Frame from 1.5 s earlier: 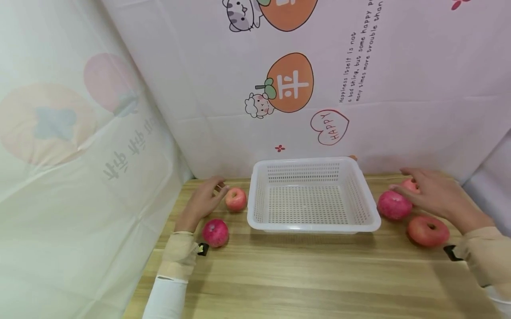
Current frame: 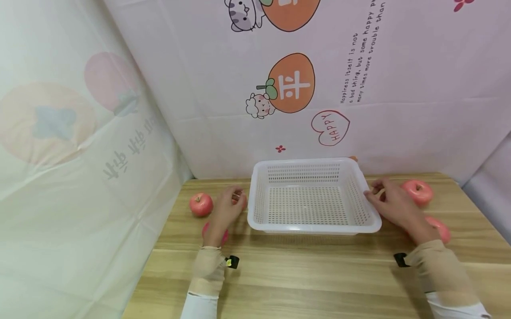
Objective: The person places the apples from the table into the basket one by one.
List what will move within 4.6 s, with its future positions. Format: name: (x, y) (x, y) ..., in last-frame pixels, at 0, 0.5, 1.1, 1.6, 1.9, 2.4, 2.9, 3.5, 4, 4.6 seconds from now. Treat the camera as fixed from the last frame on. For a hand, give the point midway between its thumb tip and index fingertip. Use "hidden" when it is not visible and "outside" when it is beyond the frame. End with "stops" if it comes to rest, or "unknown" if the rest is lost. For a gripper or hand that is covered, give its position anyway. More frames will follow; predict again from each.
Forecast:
white plastic basket: (310, 196) (310, 196) (310, 196) (310, 196) (309, 196) (309, 198) (310, 202) (311, 207) (311, 210) (313, 215)
left hand: (249, 192) (254, 196) (260, 196) (259, 196) (260, 197) (259, 198) (258, 202) (258, 206) (258, 210) (257, 213)
right hand: (373, 190) (369, 190) (368, 188) (367, 187) (368, 188) (368, 190) (369, 194) (372, 200) (373, 204) (375, 208)

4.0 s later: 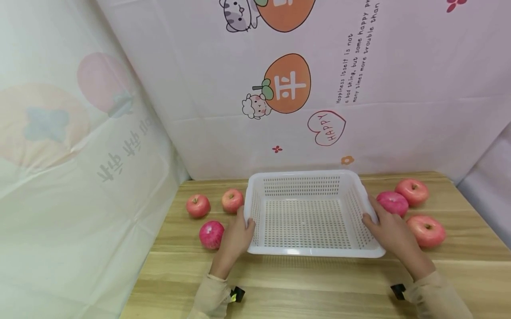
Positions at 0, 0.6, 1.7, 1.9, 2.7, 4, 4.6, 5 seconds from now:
right hand: (371, 205) (373, 210) (375, 213) (375, 213) (374, 217) (403, 212) (411, 217) (412, 218)

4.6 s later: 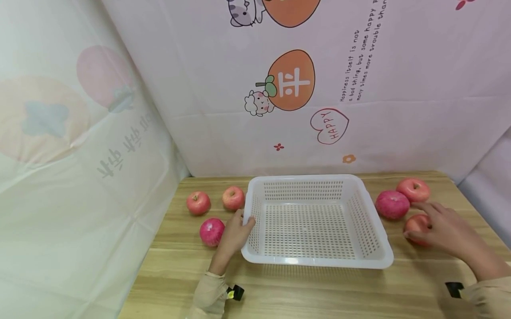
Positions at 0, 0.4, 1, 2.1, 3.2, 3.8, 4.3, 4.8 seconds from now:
light red apple: (424, 230) (424, 230) (423, 229) (422, 229) (423, 228) (424, 223) (425, 219) (423, 215)
right hand: (414, 218) (415, 220) (418, 223) (419, 225) (420, 225) (420, 220) (424, 218) (419, 213)

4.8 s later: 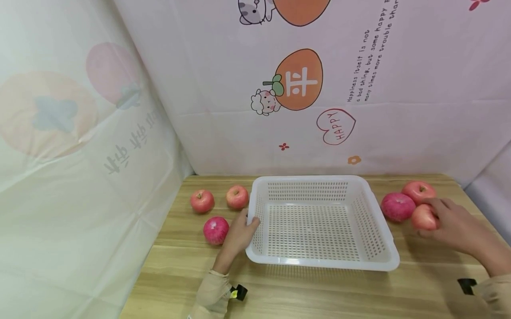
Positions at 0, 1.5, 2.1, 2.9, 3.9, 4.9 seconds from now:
light red apple: (430, 219) (415, 208) (408, 204) (396, 199) (376, 196) (362, 192)
right hand: (426, 217) (409, 209) (402, 204) (390, 199) (369, 193) (356, 192)

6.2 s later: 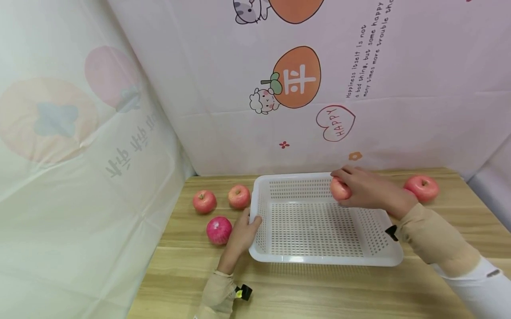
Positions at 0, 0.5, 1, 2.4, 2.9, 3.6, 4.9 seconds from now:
light red apple: (344, 189) (333, 190) (326, 191) (312, 191) (308, 193) (302, 195) (286, 201)
right hand: (340, 188) (329, 191) (323, 192) (309, 193) (305, 194) (299, 196) (284, 201)

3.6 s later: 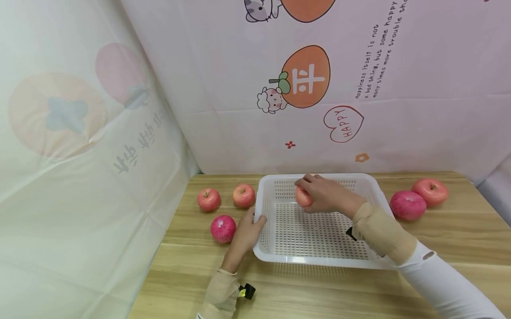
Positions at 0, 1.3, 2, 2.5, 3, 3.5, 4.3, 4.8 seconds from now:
light red apple: (307, 196) (291, 201) (286, 204) (285, 205) stops
right hand: (305, 196) (290, 201) (285, 206) stops

